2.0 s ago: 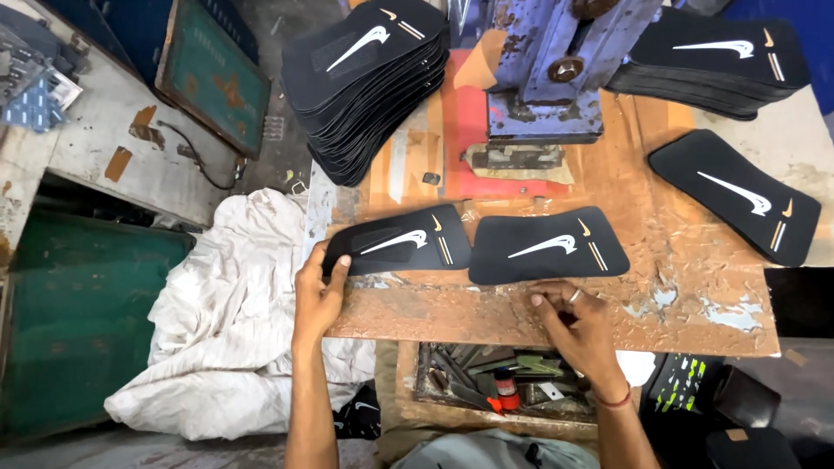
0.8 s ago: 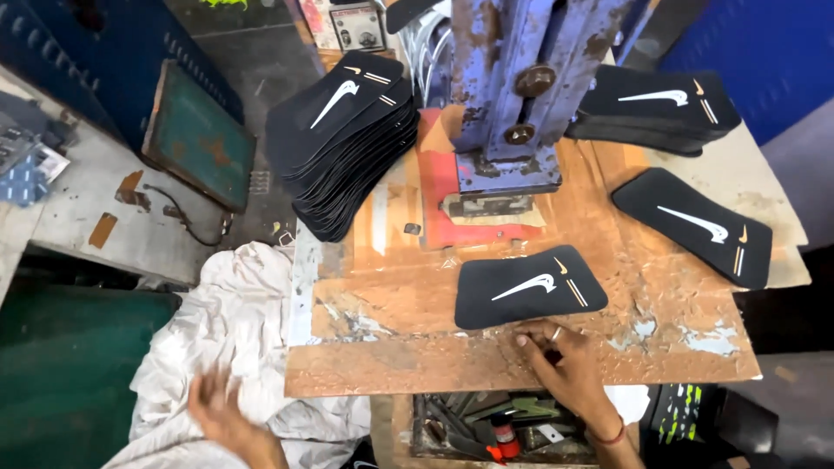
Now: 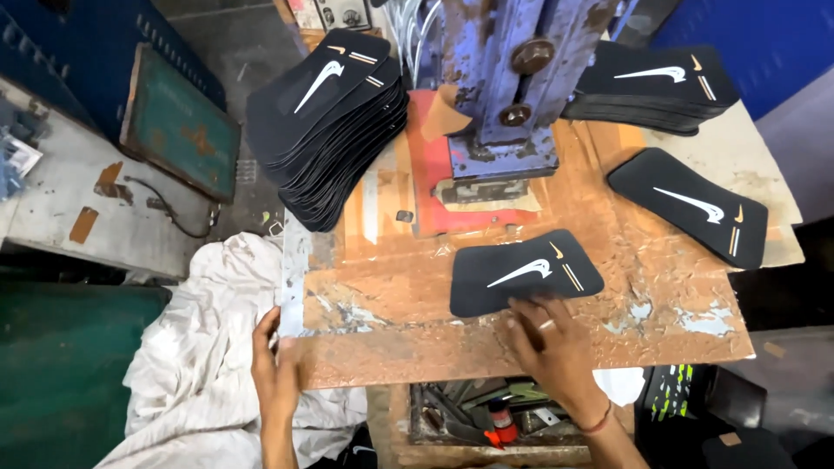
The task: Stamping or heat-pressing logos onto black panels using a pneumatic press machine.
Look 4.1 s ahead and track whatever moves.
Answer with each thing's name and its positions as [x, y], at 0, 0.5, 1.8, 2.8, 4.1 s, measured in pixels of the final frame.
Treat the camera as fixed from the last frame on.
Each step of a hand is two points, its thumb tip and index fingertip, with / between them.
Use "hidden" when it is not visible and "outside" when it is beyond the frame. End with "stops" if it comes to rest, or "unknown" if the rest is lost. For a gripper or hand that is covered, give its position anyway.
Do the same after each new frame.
black panel with white logo: [524, 274] [487, 202] [485, 204] [485, 204] [422, 162]
black panel with white logo: [688, 206] [688, 206] [688, 206] [520, 276] [494, 226]
left hand: [276, 346]/[268, 312] [399, 228]/[416, 201] [360, 140]/[362, 145] [366, 148]/[365, 149] [384, 155]/[387, 144]
right hand: [506, 328]/[511, 304] [438, 270]/[448, 215] [514, 310]/[515, 272] [495, 313]/[500, 283] [445, 304]/[450, 245]

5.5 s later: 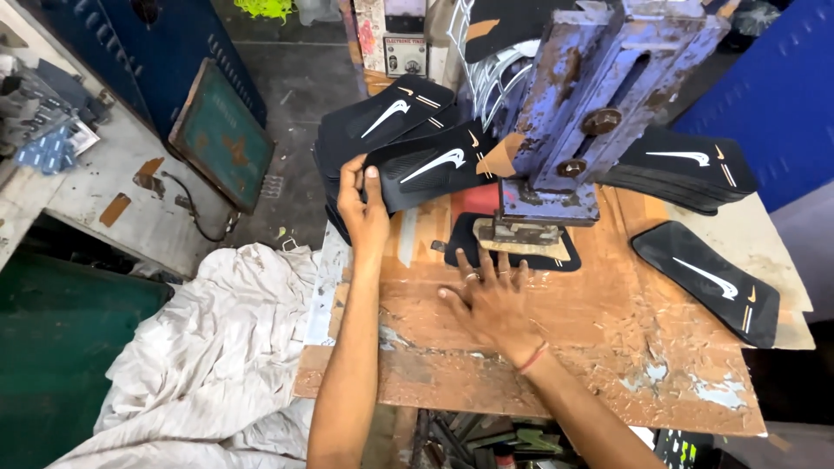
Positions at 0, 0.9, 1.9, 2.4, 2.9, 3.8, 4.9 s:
black panel with white logo: [430, 167] [425, 162] [402, 125] stops
black panel with white logo: [511, 246] [516, 244] [516, 244] [516, 244] [516, 244] [518, 250] [452, 178]
black panel with white logo: [706, 280] [706, 280] [706, 280] [706, 280] [677, 278] [542, 320] [519, 253]
left hand: [371, 167]/[370, 156] [366, 165]/[365, 154] [371, 163]/[353, 117] [552, 352]/[587, 296] [452, 150]/[448, 171] [461, 240]/[459, 217] [400, 175]/[401, 163]
right hand: [441, 293]/[459, 253] [454, 299]/[469, 262] [517, 371]/[517, 342] [542, 359]/[548, 340] [667, 310]/[673, 293] [523, 351]/[539, 337] [458, 305]/[472, 261]

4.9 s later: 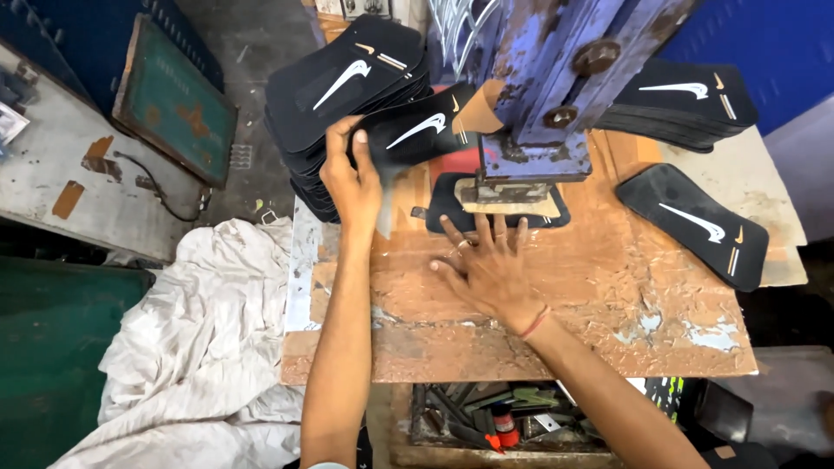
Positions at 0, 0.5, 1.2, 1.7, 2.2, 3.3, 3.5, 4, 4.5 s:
black panel with white logo: [414, 130] [405, 118] [345, 97] [327, 49] [345, 80] stops
black panel with white logo: [496, 206] [496, 200] [496, 200] [496, 200] [496, 200] [405, 275] [381, 310] [375, 307] [320, 328]
black panel with white logo: [693, 224] [693, 224] [693, 224] [557, 284] [535, 276] [535, 281] [523, 223] [505, 206] [499, 205]
left hand: [357, 132]/[356, 118] [341, 125]/[336, 108] [271, 127]/[262, 112] [260, 75]/[237, 42] [408, 284]/[409, 281] [358, 279]/[350, 275] [358, 287]/[342, 249] [422, 228]/[435, 206] [297, 325]/[274, 321]
right hand: [437, 268]/[447, 219] [481, 334]/[488, 289] [609, 247]/[634, 217] [524, 318]/[537, 283] [496, 311]/[507, 286] [477, 364]/[490, 303] [465, 299]/[479, 241] [455, 272]/[462, 227] [500, 338]/[503, 293]

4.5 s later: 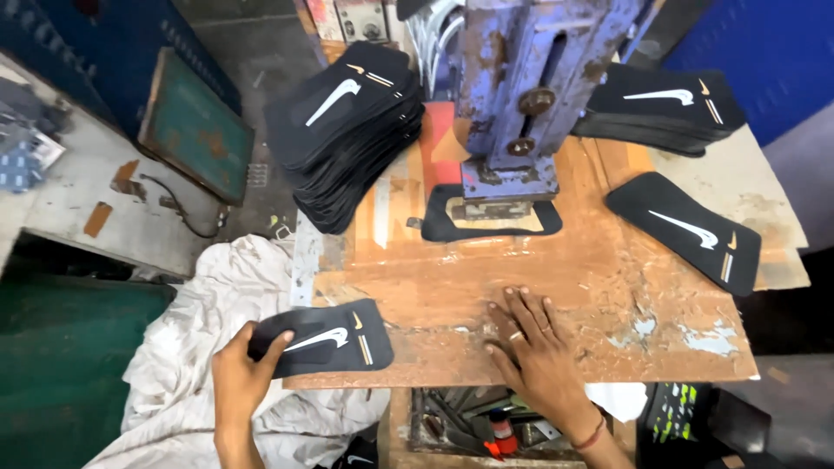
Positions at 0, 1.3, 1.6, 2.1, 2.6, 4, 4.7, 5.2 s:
black panel with white logo: [321, 339] [333, 95] [333, 95] [333, 95] [333, 95] [333, 95] hidden hidden
black panel with white logo: [490, 216] [490, 216] [490, 216] [490, 216] [488, 229] [318, 328] [332, 84] [332, 84]
black panel with white logo: [684, 231] [574, 308] [525, 297] [525, 298] [528, 297] [489, 214] stops
left hand: [297, 336]/[277, 332] [407, 304]/[402, 287] [404, 303]/[398, 286] [405, 278]/[387, 248] [423, 232]/[419, 224] [279, 328]/[262, 328] [308, 190]/[287, 169] [403, 296]/[402, 280]
right hand: [491, 348]/[493, 304] [556, 329]/[564, 307] [491, 335]/[499, 302] [492, 337]/[500, 303] [480, 361]/[490, 315] [491, 343]/[493, 298] [511, 327]/[517, 287] [634, 275]/[634, 258]

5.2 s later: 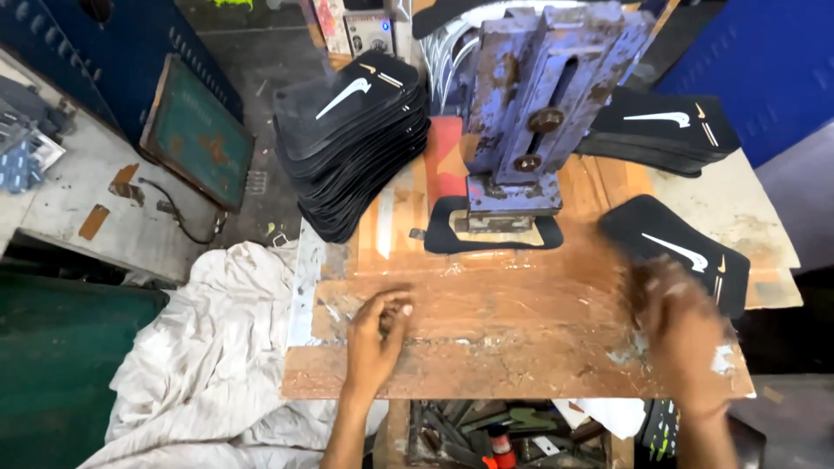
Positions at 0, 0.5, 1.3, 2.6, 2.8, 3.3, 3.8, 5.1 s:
black panel with white logo: [493, 227] [493, 227] [503, 225] [395, 329] [394, 327] [358, 191] [345, 104] [352, 128]
black panel with white logo: [675, 253] [526, 302] [530, 302] [490, 231] stops
black panel with white logo: hidden [675, 256] [675, 256] [675, 256] [675, 256] [675, 256] [675, 256] [525, 304]
left hand: [406, 308]/[405, 291] [406, 309]/[404, 294] [441, 228]/[433, 215] [331, 307]/[356, 322] [350, 323]/[362, 322] [312, 214]/[302, 204] [351, 162]/[315, 75] [425, 251]/[408, 228]
right hand: [635, 292]/[635, 274] [496, 339]/[504, 307] [487, 353]/[496, 310] [486, 366]/[490, 320] [487, 361]/[491, 319] [490, 360]/[496, 318] [573, 298]/[590, 265] [499, 342]/[510, 319]

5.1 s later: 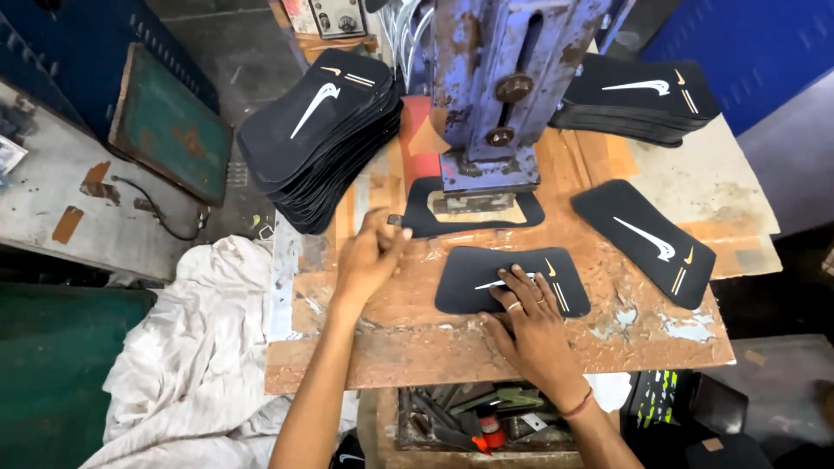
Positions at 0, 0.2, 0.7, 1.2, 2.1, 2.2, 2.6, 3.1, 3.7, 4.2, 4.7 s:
black panel with white logo: [472, 208] [478, 205] [370, 311] [377, 314] [366, 295] [333, 226] [313, 102] stops
black panel with white logo: [509, 281] [510, 281] [493, 225] [476, 209] [476, 208] [476, 208] [476, 208] [476, 208] [476, 208] [479, 204] [349, 312]
black panel with white logo: [645, 241] [645, 241] [645, 241] [645, 241] [645, 241] [645, 241] [645, 241] [645, 233] [513, 293] [512, 294] [500, 250]
left hand: [407, 234]/[389, 211] [422, 210]/[412, 195] [327, 325]/[329, 312] [347, 318]/[350, 315] [326, 295]/[324, 285] [295, 240]/[286, 225] [273, 162]/[243, 136] [400, 297]/[395, 280] [399, 301]/[392, 281] [416, 209]/[404, 194] [312, 314]/[291, 280]
right hand: [486, 320]/[496, 297] [481, 324]/[492, 291] [445, 303]/[455, 245] [414, 271]/[427, 224] [475, 337]/[480, 296] [475, 338]/[479, 296] [477, 339]/[480, 297] [633, 251]/[651, 233] [487, 327]/[498, 306] [485, 330]/[495, 306] [452, 336]/[460, 274]

